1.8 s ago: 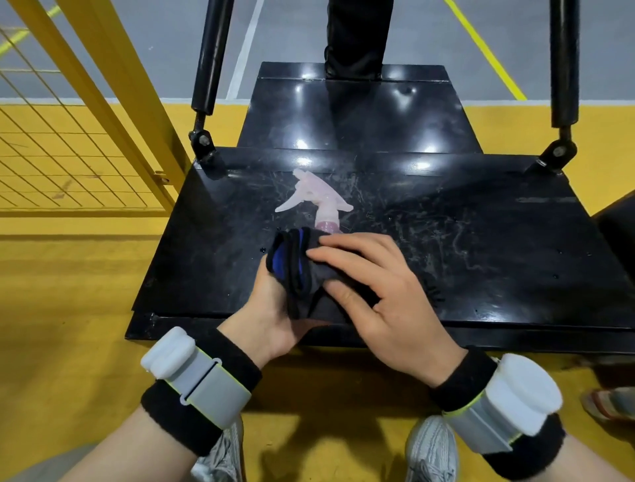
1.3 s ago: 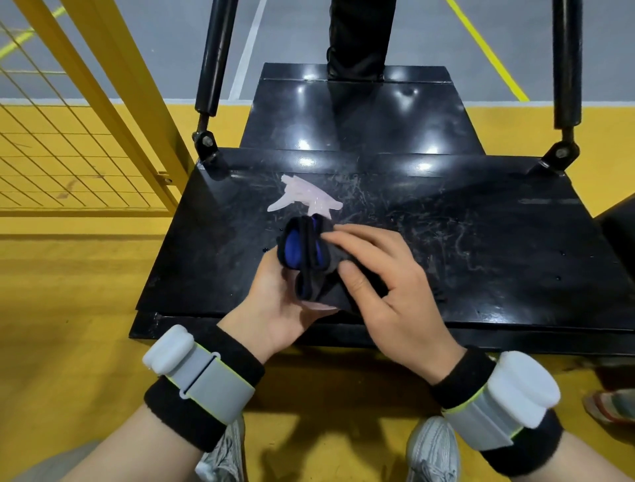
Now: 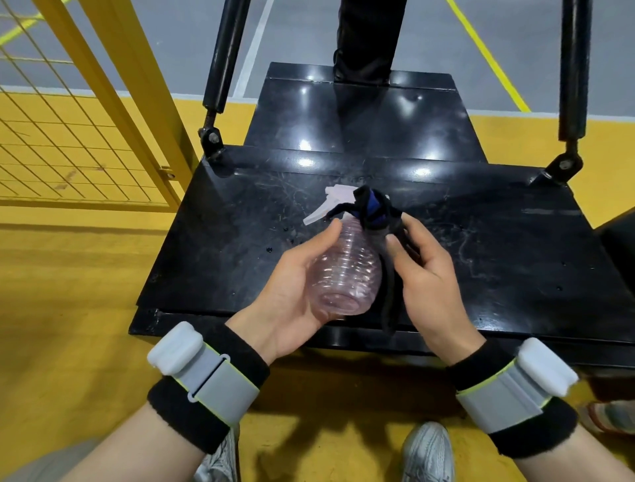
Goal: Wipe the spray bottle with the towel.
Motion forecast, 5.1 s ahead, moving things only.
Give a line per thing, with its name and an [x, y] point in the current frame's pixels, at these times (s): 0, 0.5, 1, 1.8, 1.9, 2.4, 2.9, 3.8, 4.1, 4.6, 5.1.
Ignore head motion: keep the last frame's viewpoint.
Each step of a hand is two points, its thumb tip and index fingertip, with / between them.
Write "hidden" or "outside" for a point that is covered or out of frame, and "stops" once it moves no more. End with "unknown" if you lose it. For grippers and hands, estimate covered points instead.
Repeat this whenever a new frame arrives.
pink translucent spray bottle: [344, 256] [345, 245] [328, 226] [326, 207] [327, 204] [350, 216] [363, 224] [320, 225] [346, 235] [359, 261] [341, 275]
dark gray and blue towel: [382, 237] [382, 227] [366, 235] [366, 230] [368, 225] [386, 223] [403, 226] [376, 234] [391, 241] [392, 258] [368, 242]
left hand: [342, 226]/[364, 241] [341, 232]/[358, 233] [346, 231]/[345, 225] [345, 213]/[347, 202] [351, 217]/[349, 200] [364, 229]/[361, 211] [369, 241]/[359, 218] [319, 216]/[350, 217] [357, 229]/[362, 227] [373, 246]/[370, 236] [322, 242]/[347, 246]
right hand: [384, 237]/[373, 211] [381, 238]/[375, 208] [371, 249]/[373, 207] [374, 241]/[376, 195] [378, 235]/[382, 191] [391, 230]/[388, 192] [402, 219]/[384, 195] [376, 237]/[380, 192] [388, 230]/[367, 219] [388, 237]/[367, 231] [369, 246]/[362, 216]

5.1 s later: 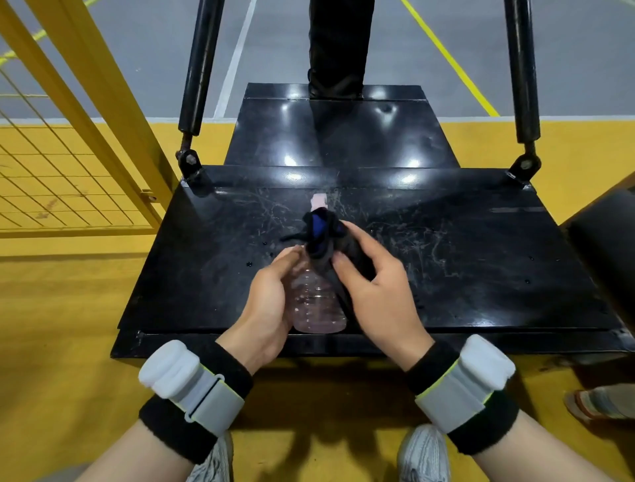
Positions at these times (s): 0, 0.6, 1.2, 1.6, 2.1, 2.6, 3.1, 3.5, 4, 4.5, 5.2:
pink translucent spray bottle: [316, 283] [317, 219] [302, 297] [330, 281] [320, 287] [319, 285] [305, 287] [307, 290] [307, 295] [311, 293] [311, 302]
dark gray and blue towel: [335, 250] [307, 270] [319, 262] [383, 233] [378, 266] [380, 264] [387, 254] [388, 250] [380, 242] [351, 232] [360, 259]
left hand: [295, 253]/[320, 256] [288, 248]/[319, 254] [290, 244]/[324, 260] [322, 252]/[339, 273] [312, 254]/[332, 278] [315, 252]/[336, 275] [307, 247]/[319, 274] [314, 254]/[323, 279] [314, 261]/[323, 287] [318, 257]/[327, 286] [322, 269]/[325, 303]
right hand: [337, 254]/[328, 226] [319, 282]/[317, 237] [330, 269]/[318, 230] [388, 226]/[396, 201] [377, 227]/[355, 237] [379, 224]/[361, 237] [388, 216]/[371, 224] [383, 223]/[372, 226] [375, 232]/[367, 225] [360, 243]/[362, 202] [350, 254]/[339, 230]

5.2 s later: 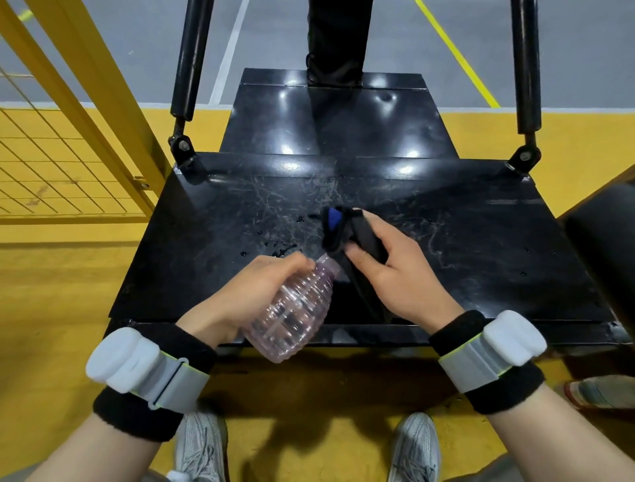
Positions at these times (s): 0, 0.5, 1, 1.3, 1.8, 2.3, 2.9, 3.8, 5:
pink translucent spray bottle: [305, 292] [305, 295] [315, 290] [312, 294] [308, 281] [304, 270] [290, 286] [298, 261] [271, 250]
dark gray and blue towel: [355, 248] [382, 257] [383, 249] [384, 263] [381, 252] [373, 252] [305, 264] [315, 243] [299, 244]
left hand: [317, 259]/[319, 293] [320, 260]/[326, 291] [322, 255]/[331, 281] [319, 257]/[327, 284] [312, 247]/[320, 269] [300, 236]/[314, 260] [283, 244]/[313, 253] [284, 238]/[309, 239] [268, 210]/[298, 221]
right hand: [346, 244]/[334, 219] [363, 227]/[355, 229] [371, 215]/[361, 221] [363, 232]/[355, 238] [374, 212]/[366, 218] [373, 209]/[354, 216] [305, 271]/[304, 220] [324, 247]/[318, 217] [316, 261]/[310, 222]

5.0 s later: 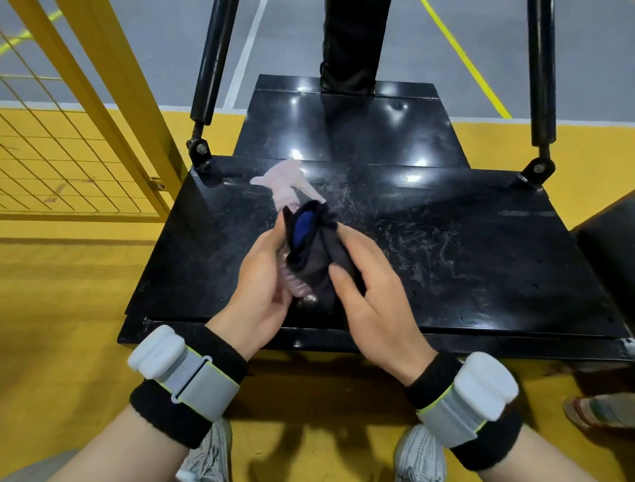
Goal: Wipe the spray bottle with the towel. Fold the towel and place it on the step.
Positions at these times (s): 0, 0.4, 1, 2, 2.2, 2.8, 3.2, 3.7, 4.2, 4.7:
pink translucent spray bottle: [288, 253] [312, 239] [295, 200] [326, 237] [338, 244] [326, 242] [309, 242] [315, 260] [309, 262] [309, 262]
dark gray and blue towel: [316, 248] [345, 246] [321, 251] [374, 258] [372, 256] [364, 245] [378, 255] [382, 270] [384, 289] [376, 307]
left hand: [287, 214]/[314, 227] [314, 239]/[324, 229] [306, 240]/[321, 233] [356, 268]/[321, 235] [348, 278]/[339, 239] [343, 295]/[324, 241] [319, 283]/[293, 225] [318, 291]/[292, 234] [303, 313]/[277, 273] [383, 314]/[385, 285]
right hand: [332, 266]/[327, 227] [350, 244]/[337, 219] [338, 271]/[327, 227] [370, 239]/[358, 223] [367, 243]/[357, 218] [361, 246]/[356, 218] [378, 239]/[374, 225] [376, 248]/[379, 232] [371, 273]/[383, 238] [365, 287]/[389, 247]

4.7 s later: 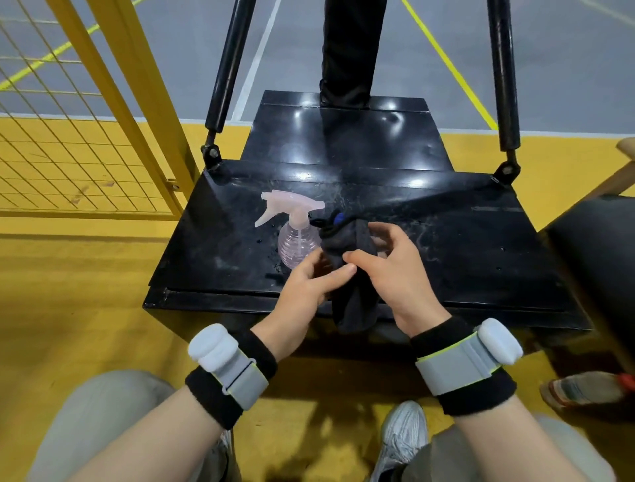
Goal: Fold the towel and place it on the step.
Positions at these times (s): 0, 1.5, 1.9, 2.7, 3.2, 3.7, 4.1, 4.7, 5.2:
dark gray and blue towel: [350, 266] [338, 258] [334, 260] [323, 271] [337, 287] [346, 286] [369, 262] [381, 266] [388, 283]
left hand: [353, 268]/[355, 247] [315, 233]/[306, 241] [307, 230]/[301, 234] [324, 229]/[327, 236] [345, 251]/[353, 250] [341, 254]/[356, 246] [319, 232]/[336, 251] [349, 256]/[343, 250] [363, 257]/[354, 261]
right hand: [343, 252]/[363, 224] [377, 224]/[375, 216] [375, 230]/[377, 225] [333, 245]/[332, 223] [349, 244]/[343, 237] [347, 261]/[340, 243] [372, 235]/[372, 206] [411, 237]/[412, 225] [415, 253]/[416, 247]

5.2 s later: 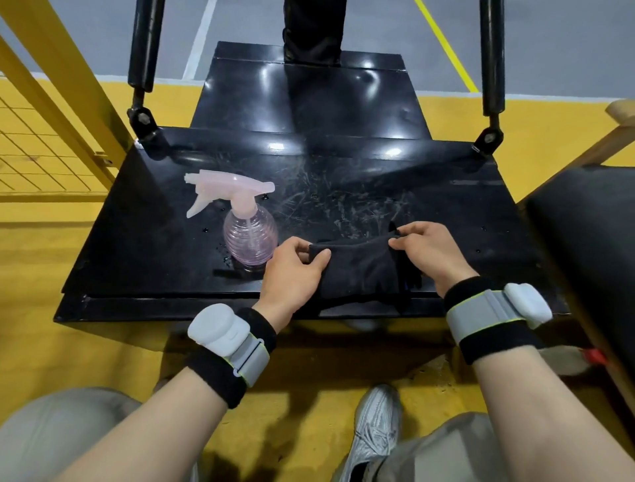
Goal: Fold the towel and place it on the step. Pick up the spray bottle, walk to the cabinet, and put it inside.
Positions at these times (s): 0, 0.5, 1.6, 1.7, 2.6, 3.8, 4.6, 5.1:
pink translucent spray bottle: [248, 224] [248, 224] [248, 224] [231, 217] [97, 313] outside hidden hidden
dark gray and blue towel: [359, 272] [360, 271] [379, 260] [379, 260] [379, 260] hidden hidden hidden
left hand: [328, 248]/[318, 252] [336, 276]/[336, 252] [243, 268]/[216, 238] [248, 264]/[220, 222] [217, 338]/[192, 242] [79, 29]/[77, 8] unknown
right hand: [388, 240]/[390, 232] [386, 268]/[385, 246] [261, 260]/[275, 211] [257, 258]/[274, 201] [225, 323]/[225, 238] [91, 22]/outside unknown

